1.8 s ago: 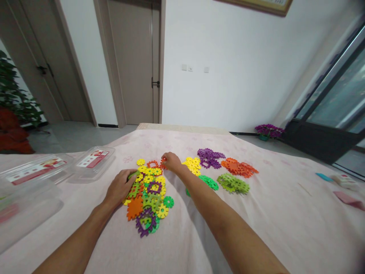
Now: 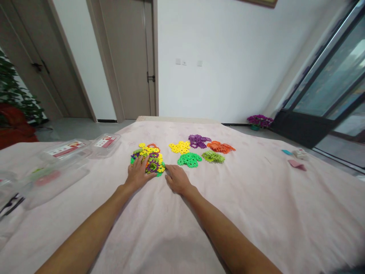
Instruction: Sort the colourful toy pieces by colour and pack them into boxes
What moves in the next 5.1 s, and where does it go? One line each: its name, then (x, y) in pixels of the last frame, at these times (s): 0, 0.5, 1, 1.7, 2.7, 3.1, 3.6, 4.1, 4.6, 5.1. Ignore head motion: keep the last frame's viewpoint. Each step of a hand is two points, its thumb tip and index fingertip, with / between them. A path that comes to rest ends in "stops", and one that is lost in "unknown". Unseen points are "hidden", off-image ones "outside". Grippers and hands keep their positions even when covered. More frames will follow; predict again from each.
green snowflake disc: (163, 164) (163, 166) (164, 166) (164, 167) (166, 166) (169, 163) (187, 156) hidden hidden hidden
yellow snowflake disc: (161, 169) (161, 169) (161, 169) (161, 169) (161, 169) (161, 169) (161, 169) (161, 166) (168, 154) hidden
left hand: (155, 172)/(148, 156) (153, 171)/(147, 157) (153, 169)/(150, 159) (153, 170)/(150, 160) (153, 170)/(152, 160) (153, 170)/(151, 160) (152, 169)/(151, 160) (146, 163)/(145, 158) (145, 162)/(144, 157) (152, 177)/(147, 156)
right hand: (166, 176)/(164, 167) (167, 175)/(164, 168) (169, 172)/(166, 167) (167, 171)/(166, 166) (170, 164)/(169, 168) (173, 162)/(171, 166) (191, 154)/(188, 151) (161, 170)/(164, 167) (171, 152)/(171, 155) (160, 168)/(162, 167)

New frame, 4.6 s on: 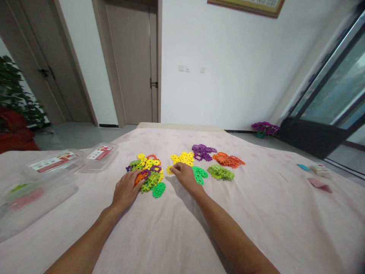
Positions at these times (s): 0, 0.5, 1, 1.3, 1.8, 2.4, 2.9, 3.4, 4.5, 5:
green snowflake disc: (161, 186) (161, 187) (166, 181) (182, 166) hidden hidden hidden hidden hidden hidden
green snowflake disc: hidden hidden (161, 187) (161, 187) (166, 172) (170, 168) hidden hidden hidden hidden
left hand: (143, 179)/(142, 172) (150, 196)/(146, 171) (151, 185)/(145, 168) (154, 191)/(149, 169) (161, 175)/(157, 162) (132, 163)/(132, 161) (137, 164)/(135, 161) stops
right hand: (172, 168)/(173, 171) (159, 188)/(162, 185) (163, 183)/(164, 181) (181, 166)/(180, 164) (168, 174)/(168, 171) (171, 165)/(169, 166) (188, 161)/(193, 160) (182, 166)/(187, 159) (172, 164)/(172, 156) (190, 158)/(192, 154)

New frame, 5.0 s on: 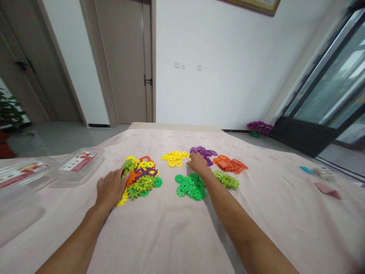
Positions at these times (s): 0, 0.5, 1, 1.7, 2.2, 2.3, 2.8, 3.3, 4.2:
green snowflake disc: (157, 182) (157, 182) (157, 182) (157, 182) (157, 182) (157, 182) (159, 182) (188, 172) hidden
purple square gear piece: hidden hidden hidden hidden hidden hidden (159, 174) (159, 174) (169, 166)
lime green gear piece: hidden hidden hidden hidden hidden hidden hidden (155, 184) (162, 175)
pile of green toy discs: (191, 186) (191, 186) (193, 178) (196, 179) stops
pile of lime green toy pieces: (226, 180) (226, 180) (226, 180) (231, 182) (238, 184) (232, 182) stops
left hand: (127, 173)/(124, 169) (127, 174)/(124, 169) (128, 173)/(124, 170) (129, 174)/(127, 169) (129, 174)/(128, 168) (130, 175)/(129, 167) (132, 174)/(132, 168) (132, 174)/(134, 170) (132, 174)/(134, 172)
right hand: (188, 163)/(190, 158) (184, 170)/(183, 163) (182, 184)/(180, 174) (206, 169)/(202, 167) (213, 173)/(211, 172) (204, 172)/(201, 170) (160, 184)/(162, 183) (191, 169)/(188, 171) (171, 171)/(169, 171)

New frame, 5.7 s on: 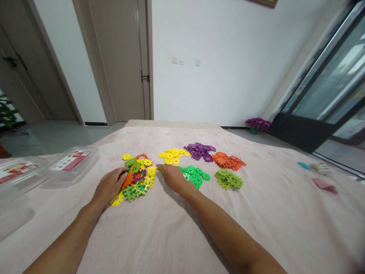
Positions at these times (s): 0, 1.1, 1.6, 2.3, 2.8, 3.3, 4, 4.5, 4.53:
yellow snowflake disc: (152, 171) (152, 171) (152, 171) (152, 171) (152, 171) (152, 170) (168, 160) hidden hidden
pile of orange toy pieces: (229, 161) hidden (233, 158) stops
pile of lime green toy pieces: (229, 180) (229, 180) (229, 180) (221, 175) (222, 166) (228, 170) stops

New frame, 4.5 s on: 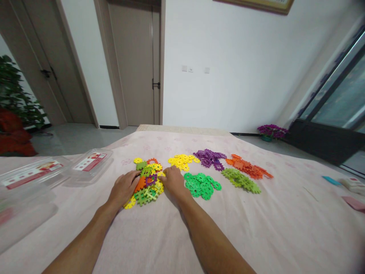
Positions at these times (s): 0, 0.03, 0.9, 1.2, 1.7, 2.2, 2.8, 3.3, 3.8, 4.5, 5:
yellow snowflake disc: (161, 175) (162, 175) (161, 175) (160, 175) (162, 174) (160, 182) (159, 183) (159, 184) (162, 186) (160, 185) (162, 182)
right hand: (160, 177)/(164, 175) (160, 177)/(164, 175) (161, 179)/(165, 174) (160, 177)/(163, 172) (163, 175)/(164, 171) (162, 177)/(161, 174) (157, 188)/(158, 184) (158, 186)/(159, 185) (161, 184)/(162, 185) (160, 186)/(164, 184) (160, 189)/(164, 183)

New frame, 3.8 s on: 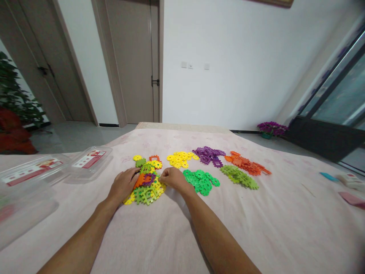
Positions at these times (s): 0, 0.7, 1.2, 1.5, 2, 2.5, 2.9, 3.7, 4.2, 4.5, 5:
yellow snowflake disc: (161, 183) (159, 182) (161, 178) (169, 169) hidden hidden hidden hidden hidden hidden hidden
green snowflake disc: hidden (158, 179) (158, 179) (158, 179) (159, 178) (164, 173) (186, 174) hidden hidden hidden hidden
lime green gear piece: hidden hidden hidden hidden hidden (159, 177) (159, 177) (159, 177) (176, 169) (200, 161) (232, 173)
right hand: (160, 181)/(161, 181) (160, 182)/(163, 180) (159, 185)/(163, 180) (168, 170)/(167, 170) (155, 182)/(160, 178) (167, 170)/(166, 170) (186, 167)/(185, 169) (162, 181)/(163, 177) (182, 166)/(179, 164) (204, 160)/(200, 159) (241, 171)/(238, 167)

